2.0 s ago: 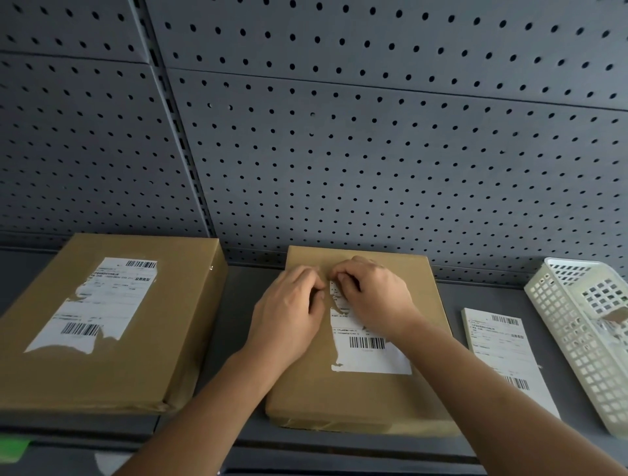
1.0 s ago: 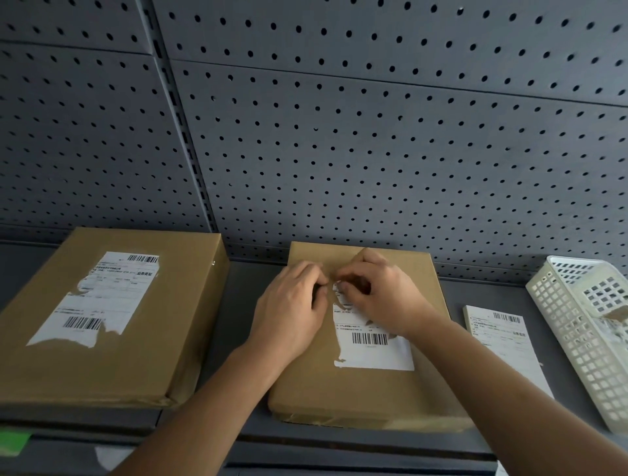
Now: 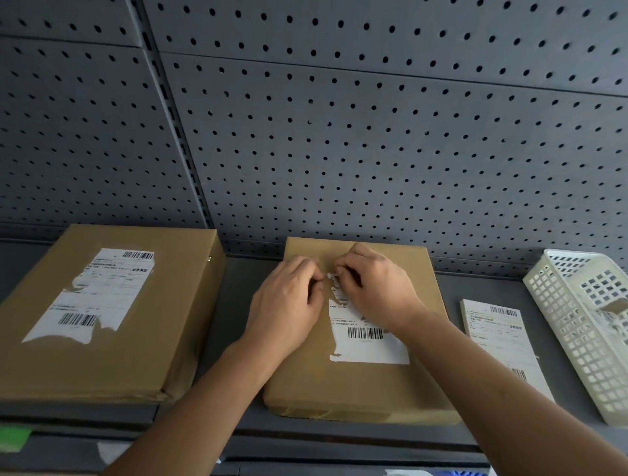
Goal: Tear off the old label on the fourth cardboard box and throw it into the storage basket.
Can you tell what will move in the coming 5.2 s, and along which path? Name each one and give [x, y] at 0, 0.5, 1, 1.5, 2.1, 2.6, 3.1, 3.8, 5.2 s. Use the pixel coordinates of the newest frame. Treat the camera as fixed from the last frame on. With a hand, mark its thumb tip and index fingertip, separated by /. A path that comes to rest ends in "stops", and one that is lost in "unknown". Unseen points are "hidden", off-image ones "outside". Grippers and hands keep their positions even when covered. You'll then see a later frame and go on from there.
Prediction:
right hand: [341, 267]/[335, 273] [343, 267]/[337, 274] [341, 267]/[334, 275] [341, 266]/[334, 273] [342, 264]/[334, 272] [344, 267]/[336, 276] [338, 273]/[331, 270] [347, 269]/[347, 270] [339, 287]/[336, 282]

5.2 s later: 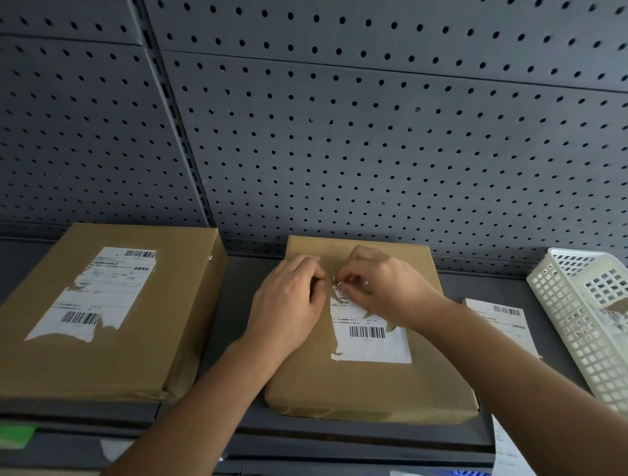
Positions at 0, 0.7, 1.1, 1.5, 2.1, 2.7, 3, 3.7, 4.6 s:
tiny white label scrap: [338, 285] [406, 273] [521, 276] outside [590, 313] [596, 318] hidden hidden hidden
right hand: [340, 286]/[338, 281] [416, 264]/[410, 277] [530, 276]/[528, 281] outside [604, 319]/[604, 322] [614, 334]/[603, 327] [619, 335]/[611, 333] [395, 283]/[377, 284] [351, 282]/[340, 289]

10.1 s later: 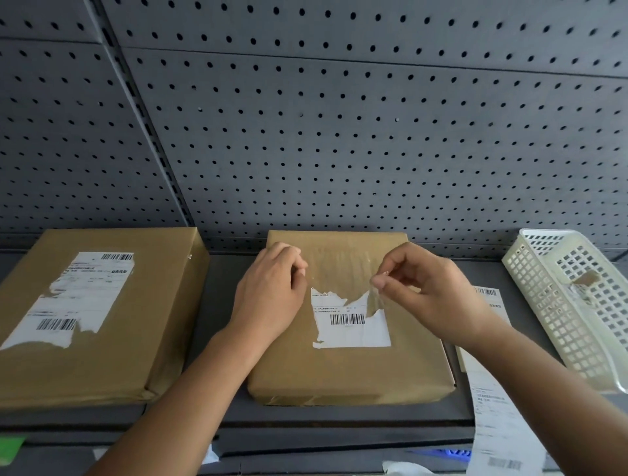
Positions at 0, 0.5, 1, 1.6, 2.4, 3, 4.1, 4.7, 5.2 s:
small crumpled white label scrap: [376, 283] [531, 259] [570, 294] hidden hidden hidden hidden hidden hidden
right hand: [375, 281]/[385, 279] [544, 257]/[536, 254] [589, 297]/[580, 295] [598, 298]/[575, 299] [380, 277]/[362, 272] [333, 281]/[318, 284] [326, 287]/[317, 290] [327, 288]/[319, 284] [338, 291]/[330, 291]

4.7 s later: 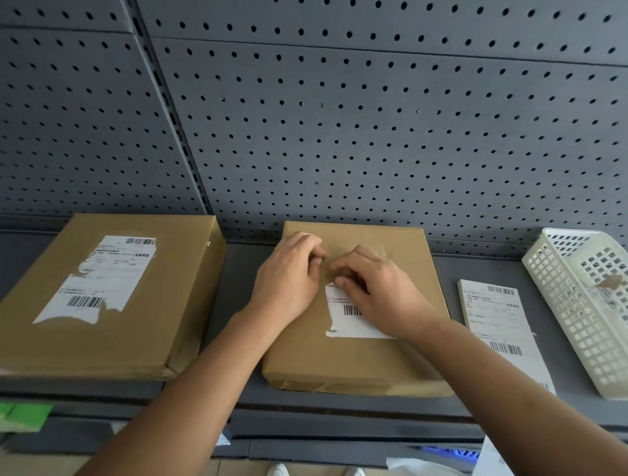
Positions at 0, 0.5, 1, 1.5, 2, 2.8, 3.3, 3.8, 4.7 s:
large torn white label piece: [339, 307] [343, 306] [349, 309] [356, 314] [358, 310] [361, 317] [359, 323] [381, 296] [532, 265]
right hand: [341, 280]/[333, 275] [352, 282]/[344, 283] [354, 293]/[348, 294] [366, 298]/[359, 301] [375, 295]/[366, 296] [361, 320]/[350, 292] [359, 324]/[359, 326] [401, 289]/[376, 288] [530, 267]/[520, 255]

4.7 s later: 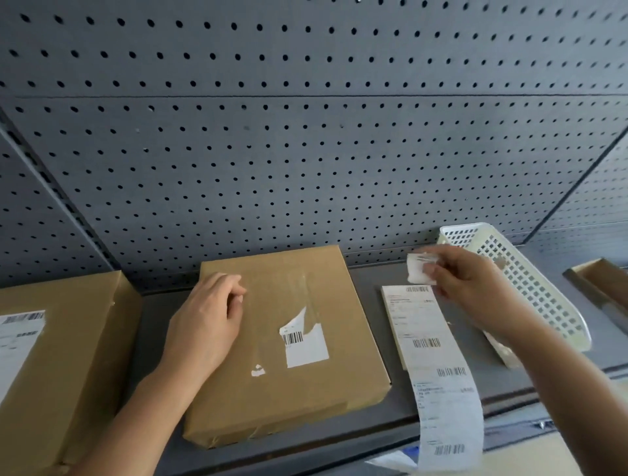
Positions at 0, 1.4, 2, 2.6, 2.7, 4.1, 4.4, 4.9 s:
large torn white label piece: [421, 268] [497, 277] [492, 278] stops
torn label piece with barcode: [293, 332] [293, 332] [293, 332] [303, 335] [302, 335] [394, 263] [511, 258] [499, 280]
right hand: [426, 268]/[416, 259] [499, 280]/[501, 272] [318, 311]/[297, 307] [310, 322]/[303, 329] [308, 321]/[300, 326] [411, 259]/[409, 261] [513, 249]/[512, 251] [501, 286]/[496, 280]

